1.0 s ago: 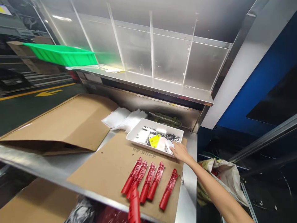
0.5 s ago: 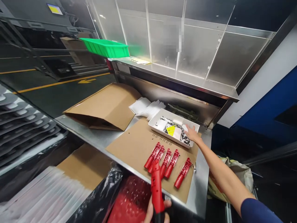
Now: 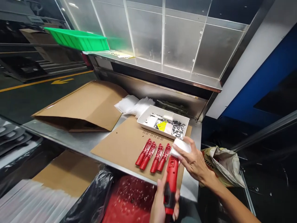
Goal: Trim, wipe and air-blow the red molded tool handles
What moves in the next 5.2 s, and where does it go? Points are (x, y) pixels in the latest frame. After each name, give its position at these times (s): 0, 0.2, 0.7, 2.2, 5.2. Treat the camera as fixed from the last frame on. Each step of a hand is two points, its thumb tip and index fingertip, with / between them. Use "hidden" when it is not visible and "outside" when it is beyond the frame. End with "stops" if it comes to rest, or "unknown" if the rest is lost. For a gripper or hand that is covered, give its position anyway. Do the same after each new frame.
red tool handle with black grip: (171, 185) (172, 185) (175, 189) (183, 185) hidden
white sponge block: (180, 149) (181, 166) (183, 173) (185, 191) (200, 145)
left hand: (160, 180)/(169, 172) (163, 182)/(173, 173) (166, 180)/(179, 195) (180, 186)/(182, 219) unknown
right hand: (175, 175)/(167, 163) (179, 180)/(170, 168) (185, 184)/(174, 175) (193, 189)/(180, 173) (195, 165)/(190, 153)

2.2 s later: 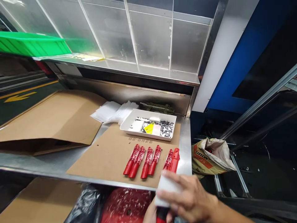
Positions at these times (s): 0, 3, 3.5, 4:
white sponge block: (168, 189) (182, 140) (177, 145) (178, 148)
right hand: (176, 185)/(163, 172) (179, 161)/(172, 150) (176, 161)/(170, 150) (177, 157)/(169, 150)

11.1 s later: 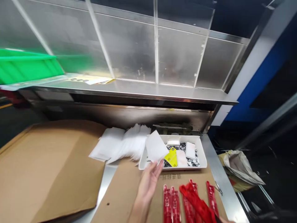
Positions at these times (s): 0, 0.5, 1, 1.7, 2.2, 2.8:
white foam sleeve: (156, 147) (197, 186) (202, 202) outside outside outside
left hand: (156, 163)/(155, 161) (200, 195)/(200, 187) unknown

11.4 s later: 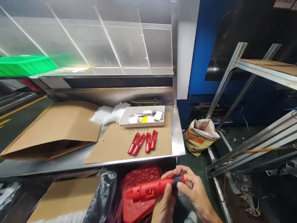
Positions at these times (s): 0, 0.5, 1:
red tool handle with black grip: (155, 188) (116, 184) (110, 168)
left hand: (168, 183)/(171, 174) (128, 177)/(131, 175) (116, 167)/(119, 161)
right hand: (177, 184)/(173, 184) (132, 171)/(133, 172) (119, 171)/(122, 168)

